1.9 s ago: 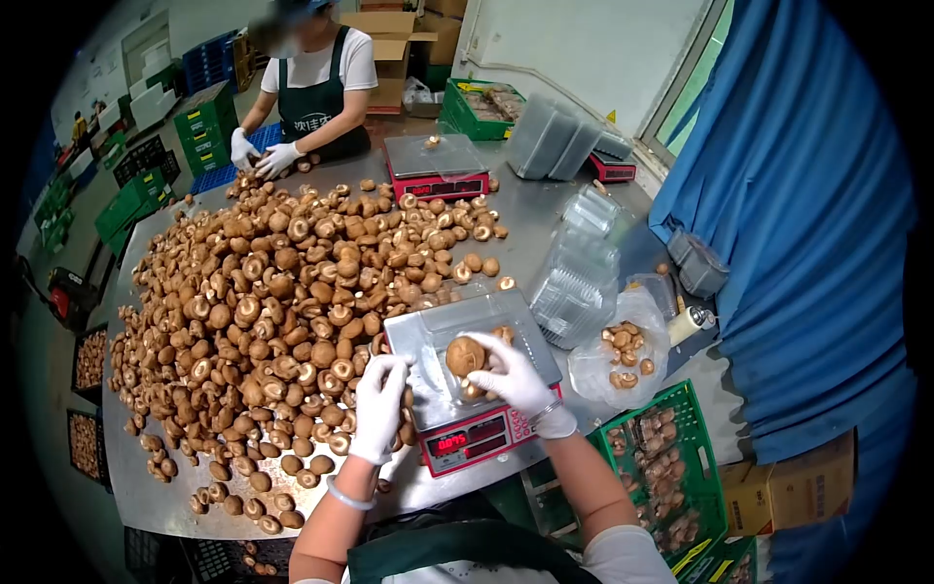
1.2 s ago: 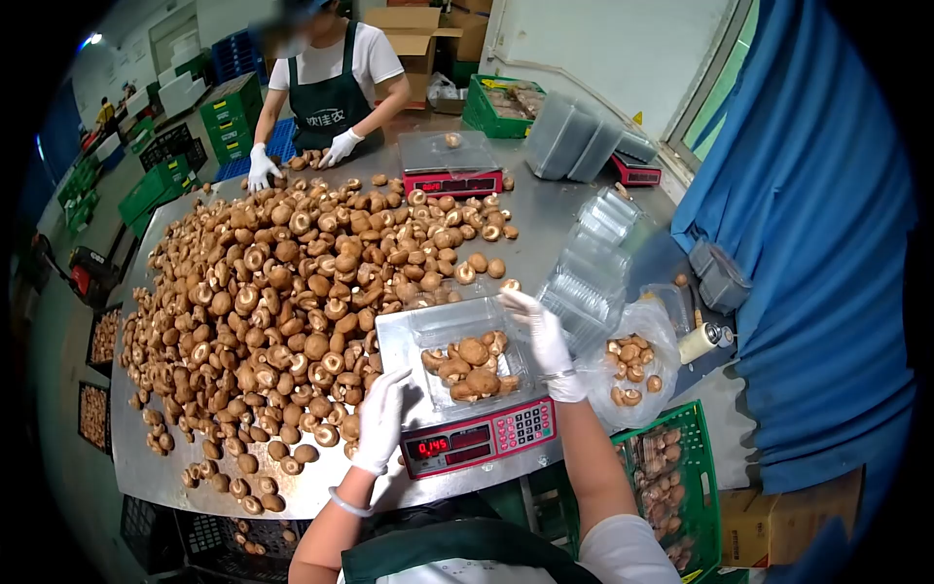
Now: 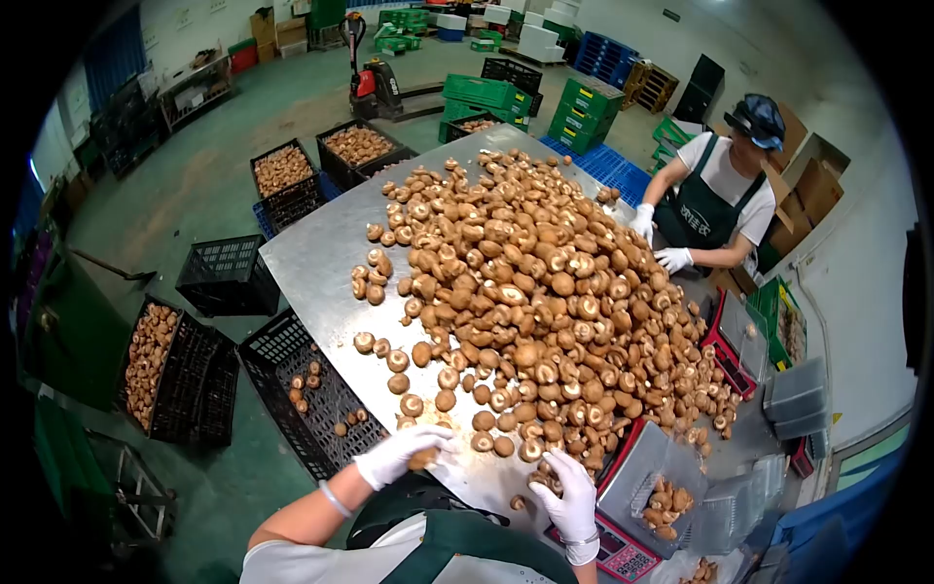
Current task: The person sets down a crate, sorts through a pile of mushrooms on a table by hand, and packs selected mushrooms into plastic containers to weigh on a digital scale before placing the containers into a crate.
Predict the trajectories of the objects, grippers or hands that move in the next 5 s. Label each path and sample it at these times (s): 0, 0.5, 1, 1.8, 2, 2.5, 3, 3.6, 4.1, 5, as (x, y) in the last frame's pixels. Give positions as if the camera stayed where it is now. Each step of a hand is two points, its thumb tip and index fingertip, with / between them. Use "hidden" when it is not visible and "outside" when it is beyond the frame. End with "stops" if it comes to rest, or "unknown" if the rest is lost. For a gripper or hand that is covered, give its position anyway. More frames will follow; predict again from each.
brown mushroom: (363, 343) (327, 350) (320, 353) hidden hidden hidden hidden hidden hidden hidden
large brown mushroom: hidden hidden hidden hidden hidden (397, 295) (395, 295) (399, 302) (374, 354) hidden
left hand: (436, 438)/(451, 435) (342, 361)/(339, 347) (328, 371)/(328, 351) (439, 274)/(437, 262) (423, 301)/(417, 287) (391, 349)/(384, 318) (394, 308)/(392, 283) (386, 295)/(404, 301) (376, 301)/(379, 320) (421, 329)/(437, 311)
right hand: (530, 486)/(549, 457) (449, 444)/(463, 424) (460, 434)/(474, 418) (432, 304)/(443, 256) (425, 320)/(430, 278) (426, 375)/(425, 343) (435, 394)/(445, 359) (430, 356)/(441, 331) (372, 372)/(383, 337) (438, 353)/(456, 334)

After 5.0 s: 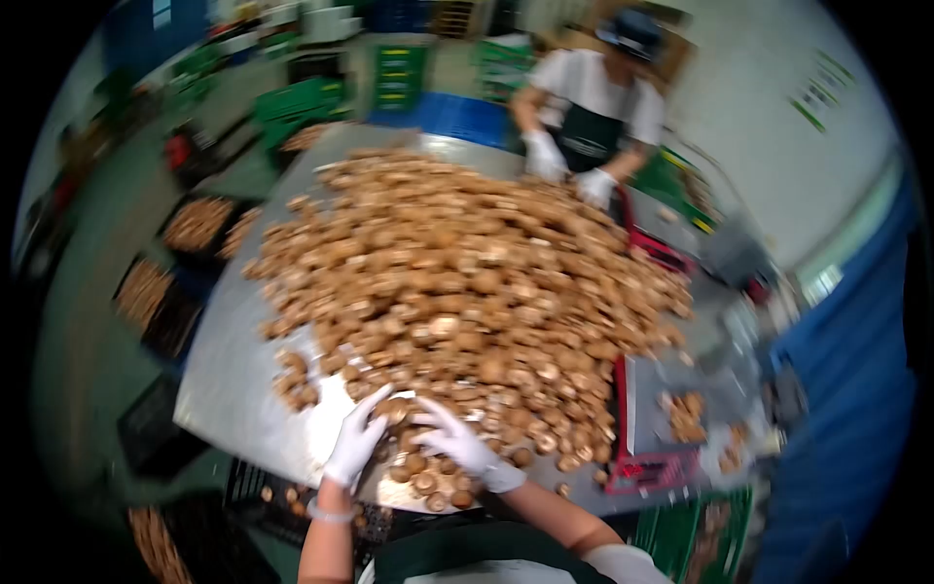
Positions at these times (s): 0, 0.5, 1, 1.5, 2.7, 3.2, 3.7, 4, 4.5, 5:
brown mushroom: (394, 412) (598, 444) (710, 415) (710, 415) (710, 415) (710, 415) (710, 415) (710, 415) hidden hidden
brown mushroom: hidden hidden hidden hidden (335, 443) (456, 423) (697, 431) (712, 418) hidden hidden
left hand: (388, 422)/(389, 393) (455, 454)/(458, 430) (594, 472)/(594, 456) (608, 487)/(604, 471) (322, 449)/(341, 434) (435, 420)/(458, 411) (637, 454)/(634, 446) (645, 433)/(643, 424) (658, 425)/(664, 400) (644, 435)/(636, 418)
right hand: (421, 435)/(420, 400) (575, 448)/(576, 431) (714, 422)/(720, 408) (706, 419)/(718, 399) (629, 436)/(630, 419) (590, 468)/(598, 444) (686, 442)/(694, 428) (711, 431)/(728, 407) (684, 443)/(701, 412) (730, 385)/(719, 373)

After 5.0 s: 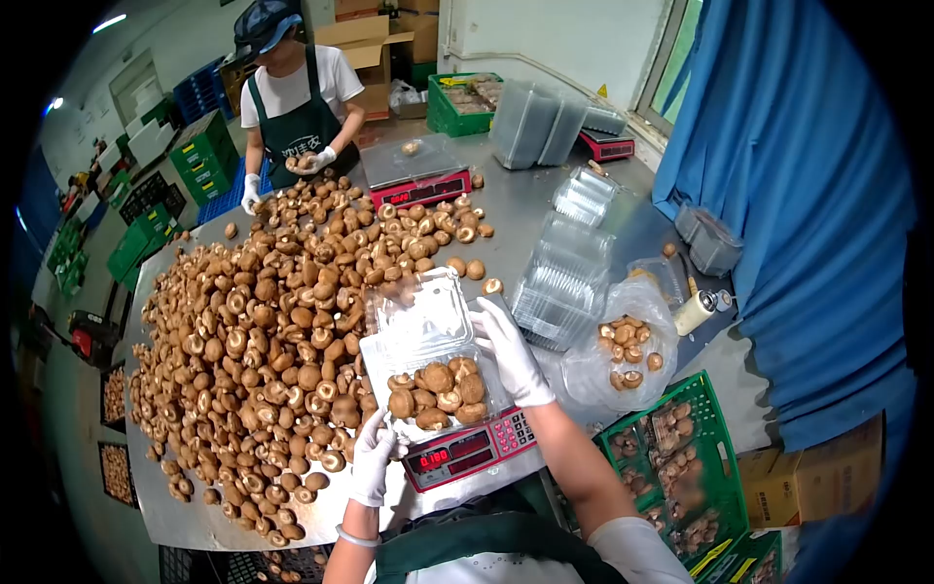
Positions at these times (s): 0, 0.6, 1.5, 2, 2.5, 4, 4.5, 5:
clear plastic clamshell container: (433, 383) (455, 383) hidden hidden hidden hidden hidden hidden
clear plastic clamshell container: (556, 304) (556, 304) (556, 304) (570, 313) (541, 273) (466, 377) stops
handful of brown mushrooms: hidden hidden hidden hidden hidden (223, 502) (243, 489) (237, 504)
left hand: (390, 429)/(385, 409) (434, 435)/(434, 428) (505, 446)/(512, 436) (395, 499)/(398, 488) (388, 513)/(392, 502) (226, 530)/(220, 525) (229, 530)/(217, 511) (210, 536)/(212, 510)
right hand: (487, 316)/(477, 303) (508, 400)/(501, 405) (731, 416)/(731, 414) (602, 320)/(606, 317) (561, 338)/(558, 334) (233, 513)/(222, 493) (248, 491)/(239, 476) (236, 488)/(231, 483)

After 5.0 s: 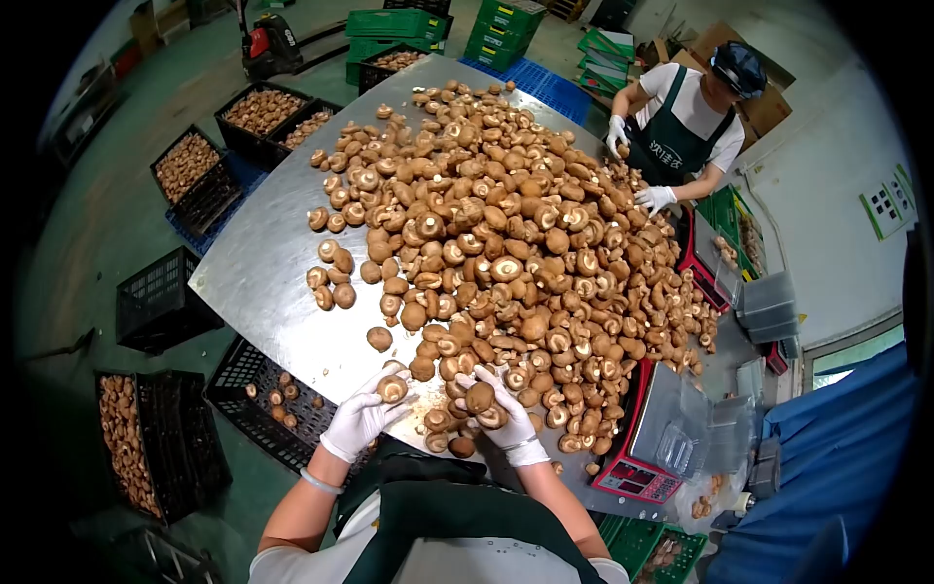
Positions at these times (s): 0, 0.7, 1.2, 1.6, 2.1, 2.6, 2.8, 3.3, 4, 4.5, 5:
handful of brown mushrooms: (480, 403) (458, 435) (489, 422) (473, 417) (703, 423) (687, 441) stops
brown mushroom: hidden (422, 371) (433, 370) (443, 385) (364, 375) (366, 357) (366, 357) (366, 357) (366, 357) (366, 357) hidden
left hand: (380, 401)/(397, 367) (428, 392)/(423, 365) (429, 378)/(442, 350) (455, 398)/(465, 372) (362, 389)/(361, 370) (445, 432)/(442, 409) (424, 414)/(424, 401) (433, 439)/(437, 399) (421, 416)/(415, 402) (403, 413)/(388, 407) (377, 342)/(405, 345)
right hand: (497, 389)/(474, 370) (475, 422)/(441, 420) (508, 406)/(471, 395) (481, 404)/(457, 385) (694, 414)/(707, 413) (508, 419)/(514, 409) (480, 405)/(486, 391) (464, 446)/(483, 401) (448, 353)/(445, 337) (449, 356)/(456, 332) (439, 344)/(435, 331)

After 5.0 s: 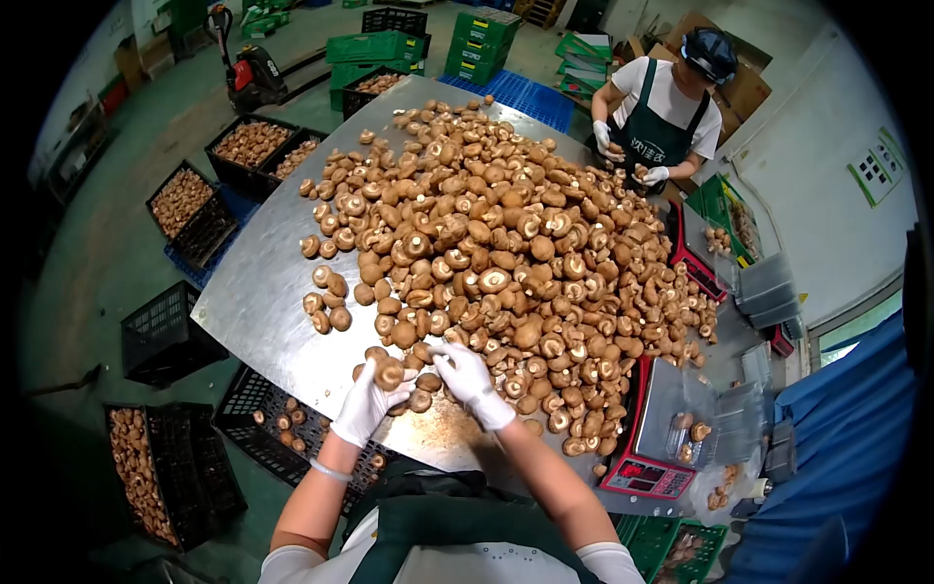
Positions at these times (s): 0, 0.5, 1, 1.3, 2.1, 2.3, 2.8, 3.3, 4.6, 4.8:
handful of brown mushrooms: (442, 359) (443, 373) (461, 381) (456, 379) (711, 423) (697, 439) stops
pair of brown mushrooms: hidden hidden (404, 335) (405, 361) (345, 406) (318, 432) hidden hidden hidden hidden
left hand: (372, 360)/(400, 361) (358, 336)/(375, 345) (410, 346)/(405, 320) (385, 339)/(416, 346) (332, 373)/(357, 396) (322, 414)/(325, 419) (388, 371)/(386, 345) (327, 438)/(329, 433) (384, 293)/(370, 272) (398, 318)/(389, 297)
right hand: (433, 358)/(429, 346) (451, 354)/(435, 349) (475, 362)/(457, 345) (468, 355)/(447, 341) (713, 413)/(719, 412) (708, 416)/(716, 413) (417, 385)/(412, 351) (356, 442)/(342, 421) (418, 282)/(398, 261) (433, 315)/(410, 285)

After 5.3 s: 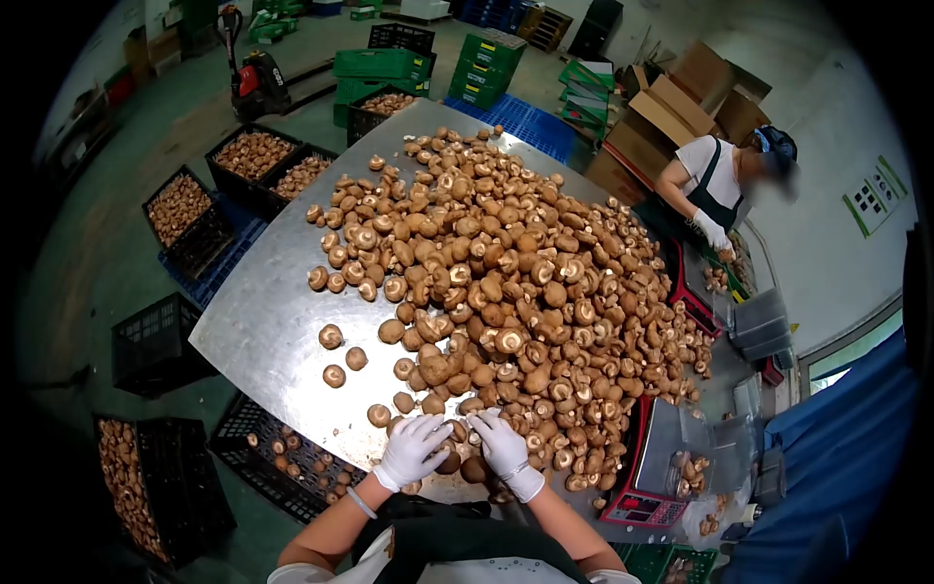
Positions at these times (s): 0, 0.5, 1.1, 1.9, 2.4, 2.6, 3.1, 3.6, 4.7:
handful of brown mushrooms: hidden hidden (469, 424) (477, 426) (536, 439) (519, 437) (536, 451) (571, 483) (704, 474)
brown mushroom: hidden hidden hidden hidden hidden hidden (449, 408) (549, 411) (697, 475)
left hand: (445, 451)/(447, 429) (398, 337)/(390, 310) (431, 368)/(428, 342) (445, 400)/(439, 409) (372, 412)/(373, 396) (419, 420)/(416, 405) (454, 417)/(456, 398) (530, 397)/(555, 400) (683, 472)/(695, 449)
right hand: (482, 435)/(470, 415) (484, 432)/(476, 420) (469, 418)/(456, 400) (487, 412)/(468, 409) (565, 417)/(527, 415) (551, 409)/(511, 416) (565, 430)/(541, 430) (593, 464)/(565, 457) (727, 474)/(716, 460)

